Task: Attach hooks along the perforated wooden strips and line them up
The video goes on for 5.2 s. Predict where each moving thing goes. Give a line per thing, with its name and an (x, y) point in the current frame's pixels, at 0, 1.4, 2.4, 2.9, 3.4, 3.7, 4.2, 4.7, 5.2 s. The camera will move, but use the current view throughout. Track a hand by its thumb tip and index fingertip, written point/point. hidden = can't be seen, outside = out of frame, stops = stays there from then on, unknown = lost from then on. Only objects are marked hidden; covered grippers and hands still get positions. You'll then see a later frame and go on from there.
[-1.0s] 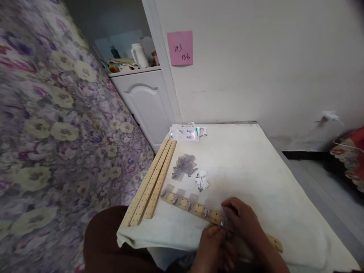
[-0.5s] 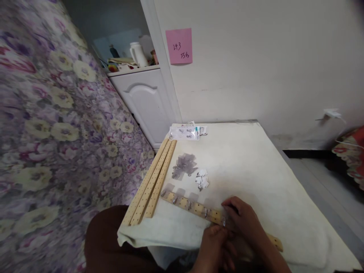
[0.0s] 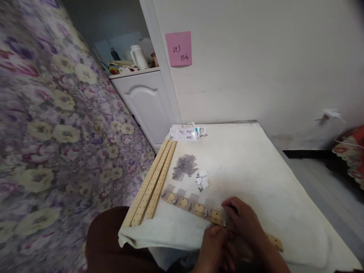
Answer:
left hand: (228, 228)/(232, 235) (229, 225)/(232, 236) (229, 226)/(232, 236) (229, 227)/(232, 237) (229, 232)/(233, 239) (224, 224)/(229, 237) (224, 223)/(229, 239) (171, 183)/(175, 183) (172, 180)/(174, 181)
right hand: (228, 207)/(224, 207) (227, 213)/(224, 208) (227, 216)/(224, 208) (227, 217)/(225, 208) (230, 211)/(225, 205) (230, 217)/(226, 207) (230, 220)/(225, 208) (232, 206)/(230, 202) (231, 205)/(229, 202)

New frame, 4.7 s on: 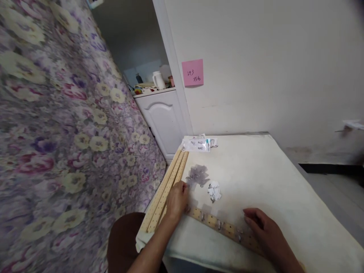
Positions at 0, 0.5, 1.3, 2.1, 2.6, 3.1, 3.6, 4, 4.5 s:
clear adhesive hook: hidden (192, 186) (246, 213) (265, 235) (264, 243) stops
left hand: (186, 190)/(189, 190) (186, 187)/(188, 189) (237, 216)/(240, 222) (260, 255)/(257, 269) (261, 252)/(265, 262) (267, 249)/(269, 263) (270, 245)/(271, 264) stops
right hand: (247, 218)/(245, 214) (246, 217)/(243, 214) (254, 210)/(246, 209) (264, 225)/(271, 234) (265, 232)/(271, 240) (265, 232)/(268, 239) (264, 231)/(266, 237) (265, 230)/(265, 236) (264, 229)/(265, 234)

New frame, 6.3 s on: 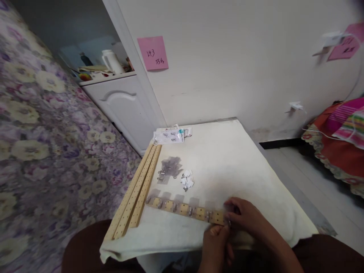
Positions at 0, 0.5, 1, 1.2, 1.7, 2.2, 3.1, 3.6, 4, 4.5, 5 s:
clear adhesive hook: hidden hidden hidden hidden (165, 166) (160, 167) (228, 205) (244, 212) (251, 223) stops
left hand: (231, 222)/(232, 239) (230, 221)/(233, 240) (231, 239)/(230, 249) (187, 194)/(188, 200) (164, 164)/(165, 162) (156, 166)/(158, 168) (224, 204)/(231, 204) (229, 205)/(230, 202) (252, 248)/(255, 250) (255, 231)/(259, 238) (255, 229)/(259, 238)

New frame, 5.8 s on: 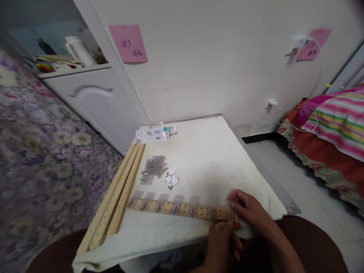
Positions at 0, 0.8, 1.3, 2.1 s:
left hand: (234, 219)/(240, 228) (234, 218)/(239, 228) (233, 218)/(239, 229) (230, 228)/(237, 240)
right hand: (232, 205)/(231, 203) (233, 212)/(229, 203) (233, 212)/(229, 203) (234, 198)/(233, 195)

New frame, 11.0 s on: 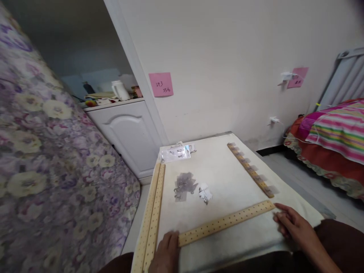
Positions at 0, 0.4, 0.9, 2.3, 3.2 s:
bare perforated wooden strip: (226, 221) (222, 219) (218, 221) (220, 224) (220, 224)
white-backed adhesive hook: hidden hidden hidden (185, 216) (179, 245)
left hand: (171, 250)/(177, 233) (166, 246)/(173, 228) (167, 244)/(170, 228) unknown
right hand: (276, 212)/(274, 206) (269, 212)/(268, 206) (259, 208)/(259, 205) (187, 225)/(190, 229) (184, 241)/(185, 239)

